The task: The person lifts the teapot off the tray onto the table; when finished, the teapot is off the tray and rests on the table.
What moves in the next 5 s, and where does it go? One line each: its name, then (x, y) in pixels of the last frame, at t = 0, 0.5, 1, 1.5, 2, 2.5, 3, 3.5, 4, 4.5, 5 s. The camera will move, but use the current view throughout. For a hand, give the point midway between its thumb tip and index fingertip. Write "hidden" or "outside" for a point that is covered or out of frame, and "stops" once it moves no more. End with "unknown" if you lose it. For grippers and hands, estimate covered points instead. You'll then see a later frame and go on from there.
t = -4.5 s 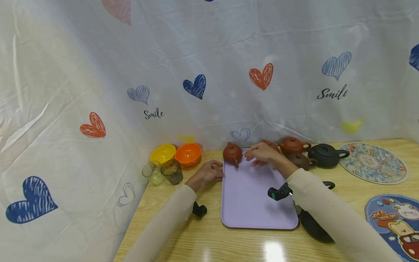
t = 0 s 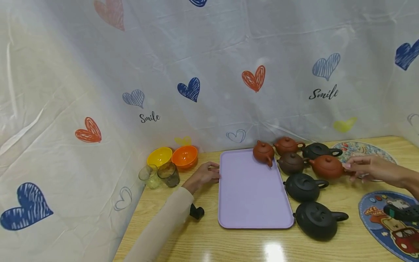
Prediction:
small red clay teapot: (264, 152) (264, 152) (264, 152) (264, 152) (264, 152) (262, 152) (258, 152) (258, 152) (258, 152) (253, 152) (253, 152)
right hand: (343, 168) (343, 172) (343, 171) (337, 152) (282, 148) (267, 147) (262, 147) (266, 157) (266, 160) (262, 159) (259, 158)

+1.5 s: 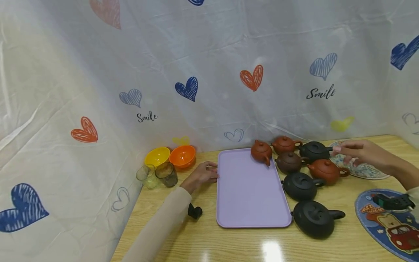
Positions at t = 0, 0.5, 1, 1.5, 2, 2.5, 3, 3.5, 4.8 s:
small red clay teapot: (261, 151) (261, 151) (260, 151) (257, 152) (256, 151) (256, 151) (251, 152) (251, 152) (288, 159)
right hand: (333, 151) (280, 148) (265, 147) (260, 147) (264, 157) (264, 159) (260, 159) (257, 157) (302, 162)

